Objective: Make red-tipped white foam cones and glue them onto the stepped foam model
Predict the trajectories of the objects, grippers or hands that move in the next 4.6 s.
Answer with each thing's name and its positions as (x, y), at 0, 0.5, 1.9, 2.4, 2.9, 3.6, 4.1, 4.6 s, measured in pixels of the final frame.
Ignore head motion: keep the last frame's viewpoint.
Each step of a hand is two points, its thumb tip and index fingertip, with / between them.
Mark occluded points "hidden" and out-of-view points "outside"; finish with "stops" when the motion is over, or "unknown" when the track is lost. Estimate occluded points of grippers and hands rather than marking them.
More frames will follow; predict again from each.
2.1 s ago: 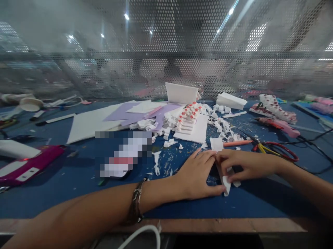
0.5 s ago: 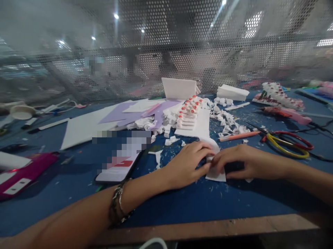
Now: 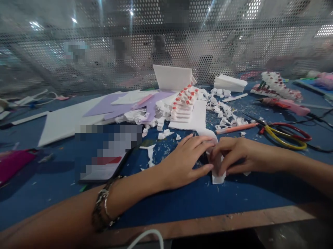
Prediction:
white foam strip: (214, 155) (213, 155) (213, 152) (214, 153) (213, 153) (212, 144) stops
left hand: (213, 167)/(216, 148) (217, 180)/(218, 153) (217, 186)/(218, 145) (218, 192)/(218, 145) (217, 191)/(217, 151) (214, 169)/(212, 171) (214, 165)/(214, 167) (213, 163)/(213, 165)
right hand: (227, 174)/(221, 179) (221, 173)/(221, 175) (223, 182)/(221, 178) (223, 178)/(219, 178) (223, 174)/(222, 177) (220, 172)/(218, 174) (218, 171)/(223, 172) (219, 171)/(224, 169)

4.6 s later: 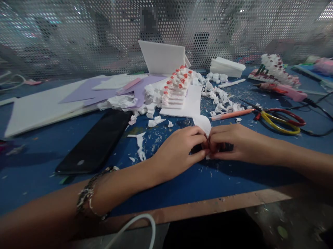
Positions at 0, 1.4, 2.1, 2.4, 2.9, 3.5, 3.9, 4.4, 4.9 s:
left hand: (207, 150)/(207, 152) (209, 155)/(206, 157) (207, 153)/(206, 153) (206, 152)/(205, 152) (204, 153)/(206, 154) (207, 154)/(206, 154) (203, 153)/(207, 154) (212, 159)/(207, 154) (210, 154)/(205, 152)
right hand: (212, 157)/(217, 156) (218, 155)/(215, 159) (218, 153)/(218, 155) (220, 151)/(215, 153) (216, 154)/(215, 157) (217, 156)/(217, 155) (218, 154)/(218, 158) (217, 154)/(218, 157) (220, 153)/(219, 154)

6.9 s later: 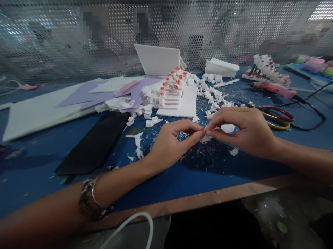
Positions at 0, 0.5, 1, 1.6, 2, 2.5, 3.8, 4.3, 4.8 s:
left hand: (204, 132)/(205, 135) (204, 132)/(207, 134) (206, 130)/(204, 128) (206, 125)/(202, 121) (205, 123)/(206, 123) (207, 129)/(207, 127) (208, 135)/(206, 134) (202, 131)/(205, 127) (207, 131)/(204, 128)
right hand: (210, 131)/(209, 133) (208, 132)/(210, 131) (208, 128)/(208, 127) (207, 127)/(209, 124) (208, 124)/(211, 124) (209, 126)/(210, 120) (208, 128)/(212, 129) (212, 126)/(209, 127) (211, 129)/(213, 128)

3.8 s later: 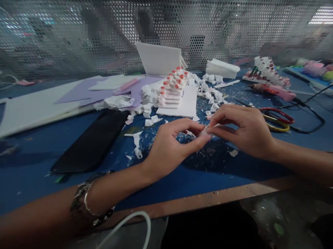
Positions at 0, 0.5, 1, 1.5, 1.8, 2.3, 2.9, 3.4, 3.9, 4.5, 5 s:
white foam strip: (208, 131) (211, 132) (212, 137) (212, 136) (213, 137) (212, 140) (204, 135) (208, 138) (209, 135) (213, 137) (209, 137)
left hand: (208, 136)/(206, 135) (203, 131)/(205, 127) (207, 131)/(205, 128) (207, 128)/(207, 129) (209, 133)/(210, 127) (206, 136)/(209, 138) (204, 133)/(203, 137) (205, 141)/(205, 144) (206, 139)/(210, 137) (207, 136)/(208, 133) (205, 134)/(205, 128)
right hand: (209, 128)/(213, 130) (212, 127)/(209, 127) (211, 129)/(213, 128) (211, 128)/(213, 128) (210, 128)/(214, 130) (208, 133)/(208, 129) (212, 136)/(203, 135) (209, 138)/(210, 138) (209, 135)/(213, 134) (210, 130)/(211, 131) (212, 134)/(211, 134)

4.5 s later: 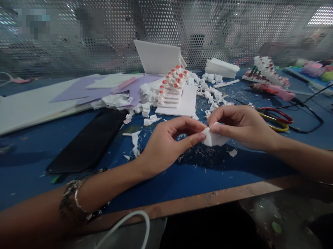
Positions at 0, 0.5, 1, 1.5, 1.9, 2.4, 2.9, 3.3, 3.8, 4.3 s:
white foam strip: (212, 137) (209, 137) (210, 137) (204, 135) (203, 130) (203, 127) (207, 133) (208, 135) (213, 135) (211, 136)
left hand: (207, 136)/(207, 132) (204, 134)/(204, 128) (207, 138)/(209, 134) (206, 130)/(207, 129) (205, 132)/(207, 127) (203, 129)/(205, 126) (207, 133)/(207, 130) (208, 135)/(210, 131) (204, 132)/(209, 124) (206, 133)/(208, 129)
right hand: (209, 130)/(211, 130) (211, 133)/(211, 134) (211, 134)/(213, 134) (211, 137)/(203, 133) (214, 136)/(203, 134) (216, 136)/(207, 133) (217, 134)/(211, 135) (213, 132)/(213, 133) (212, 130)/(212, 130) (209, 133)/(213, 130)

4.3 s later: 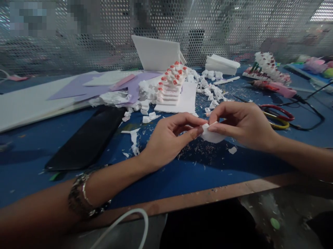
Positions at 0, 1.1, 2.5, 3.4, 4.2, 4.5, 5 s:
white foam strip: (210, 133) (204, 133) (206, 131) (209, 137) (209, 138) stops
left hand: (205, 130)/(207, 126) (204, 129)/(200, 129) (202, 132)/(207, 106) (204, 134)/(209, 127) (206, 138)/(210, 133) (206, 135)/(206, 129) (206, 135)/(209, 131)
right hand: (208, 130)/(212, 127) (214, 135)/(204, 132) (209, 129)/(211, 129) (210, 139)/(216, 135) (211, 139)/(217, 137) (211, 137)/(218, 136) (210, 135)/(215, 135)

